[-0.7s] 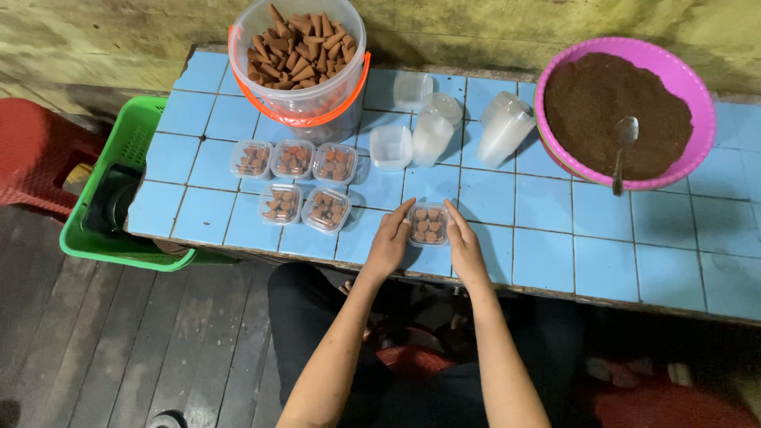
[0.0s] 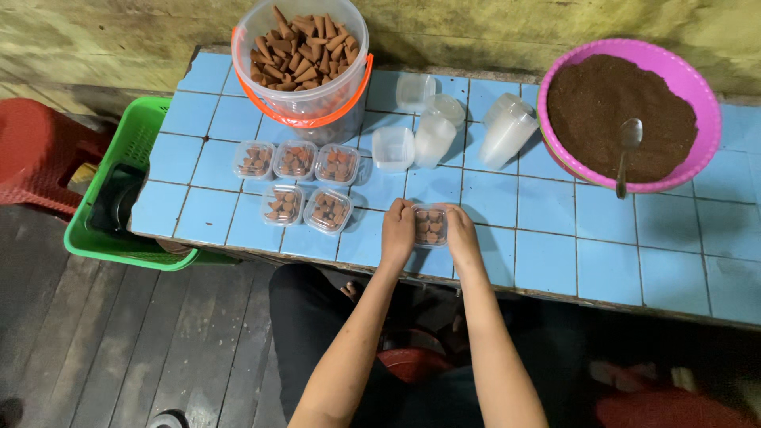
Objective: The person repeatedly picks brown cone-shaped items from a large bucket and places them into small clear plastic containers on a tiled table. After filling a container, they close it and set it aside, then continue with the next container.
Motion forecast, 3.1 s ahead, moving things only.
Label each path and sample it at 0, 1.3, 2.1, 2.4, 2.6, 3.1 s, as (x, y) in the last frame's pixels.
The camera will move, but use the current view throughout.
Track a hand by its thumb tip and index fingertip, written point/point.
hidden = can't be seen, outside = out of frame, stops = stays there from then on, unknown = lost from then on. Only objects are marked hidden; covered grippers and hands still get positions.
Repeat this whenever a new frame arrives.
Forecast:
left hand: (407, 213)/(417, 214) (409, 211)/(417, 208) (407, 234)/(413, 211) (413, 251)/(415, 209) (417, 251)/(416, 208) (409, 239)/(411, 206)
right hand: (447, 210)/(433, 203) (448, 208)/(433, 199) (432, 247)/(444, 210) (422, 252)/(438, 210) (425, 249)/(439, 211) (446, 241)/(448, 210)

